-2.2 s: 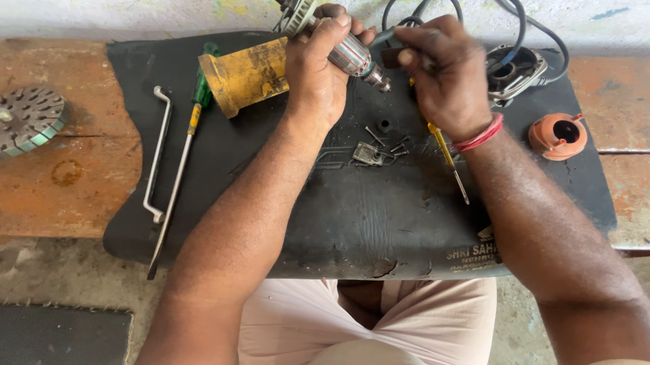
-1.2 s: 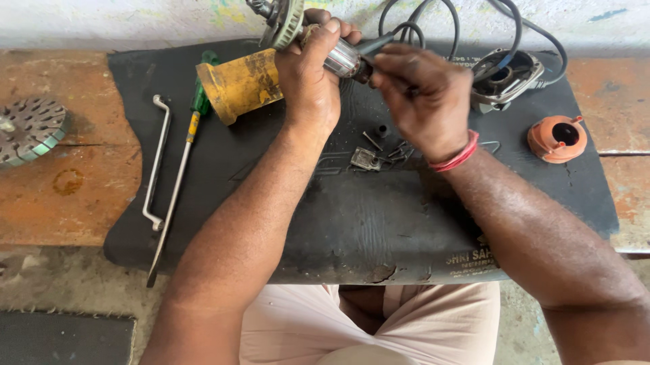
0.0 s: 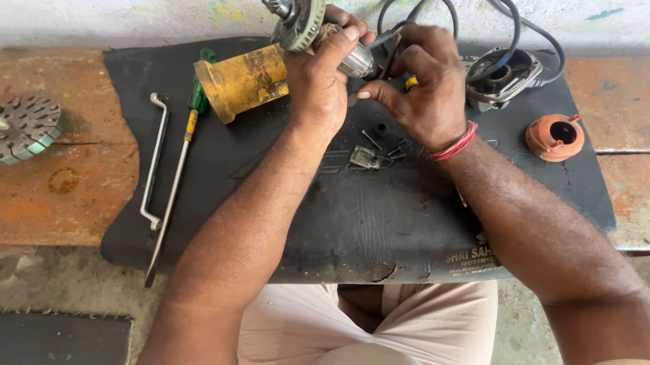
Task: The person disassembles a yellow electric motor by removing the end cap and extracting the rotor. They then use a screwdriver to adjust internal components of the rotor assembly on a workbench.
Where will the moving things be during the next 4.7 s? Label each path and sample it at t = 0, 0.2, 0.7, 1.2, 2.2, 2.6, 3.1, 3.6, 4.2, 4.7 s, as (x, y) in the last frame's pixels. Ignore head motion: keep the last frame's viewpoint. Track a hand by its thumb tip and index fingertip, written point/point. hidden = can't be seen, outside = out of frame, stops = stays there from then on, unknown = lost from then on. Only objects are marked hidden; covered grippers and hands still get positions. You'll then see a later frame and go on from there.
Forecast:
motor rotor with fan: (329, 44) (327, 44) (337, 46) (356, 49) (368, 82) (359, 64) (349, 62) (357, 55) (354, 58) (360, 55)
brown sandpaper strip: (388, 59) (375, 67) (383, 76) hidden hidden hidden hidden hidden hidden hidden
left hand: (349, 34)/(339, 20) (346, 33)/(338, 22) (354, 36)/(343, 24) (384, 57)/(377, 32) (402, 85)/(393, 74) (385, 39)/(388, 48) (373, 24)/(373, 26) (379, 23)/(379, 33) (382, 30)/(379, 40) (398, 49)/(391, 53)
right hand: (360, 96)/(398, 72) (356, 92)/(389, 69) (356, 107)/(385, 65) (367, 91)/(384, 70) (372, 151)/(368, 126) (371, 119)/(377, 105) (372, 87)/(380, 76) (373, 91)/(384, 83) (376, 85)/(387, 82) (370, 113)/(367, 79)

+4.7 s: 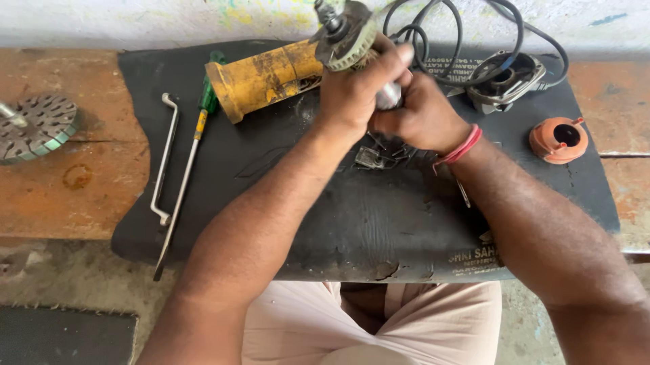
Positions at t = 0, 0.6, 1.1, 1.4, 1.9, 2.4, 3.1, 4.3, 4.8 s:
motor rotor with fan: (364, 59) (367, 61) (386, 46) (379, 40) (385, 46) (380, 48) (383, 53) (340, 36) (345, 39)
brown sandpaper strip: hidden (394, 139) (408, 123) (408, 83) (406, 125) (399, 124) (406, 127) (429, 43) (413, 51)
left hand: (400, 52)/(394, 56) (403, 64)/(399, 61) (392, 70)/(404, 27) (403, 54)/(395, 35) (396, 68)/(402, 27) (398, 68)/(400, 31) (398, 76)/(406, 20) (354, 26)/(355, 20) (359, 31)/(358, 24)
right hand: (373, 116)/(370, 82) (378, 131)/(369, 83) (388, 118)/(389, 105) (385, 88)/(394, 85) (383, 110)/(388, 101) (383, 110)/(386, 104) (385, 115)/(384, 94) (427, 43)/(423, 40) (423, 51)/(423, 44)

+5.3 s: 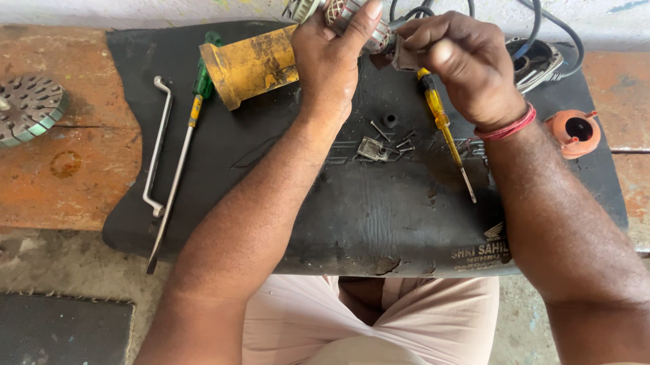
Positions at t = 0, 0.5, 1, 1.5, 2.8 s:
motor rotor with fan: (347, 16) (377, 27) (396, 35) (388, 20) (386, 22)
brown sandpaper strip: (402, 56) (386, 90) (390, 110) (420, 67) (422, 71)
left hand: (369, 12)/(369, 5) (405, 43)/(398, 26) (422, 71)/(419, 34) (427, 36)/(408, 23) (424, 41)/(401, 9)
right hand: (437, 46)/(423, 45) (395, 88)/(392, 62) (390, 103)/(385, 96) (401, 65)/(409, 63) (405, 67)/(415, 69)

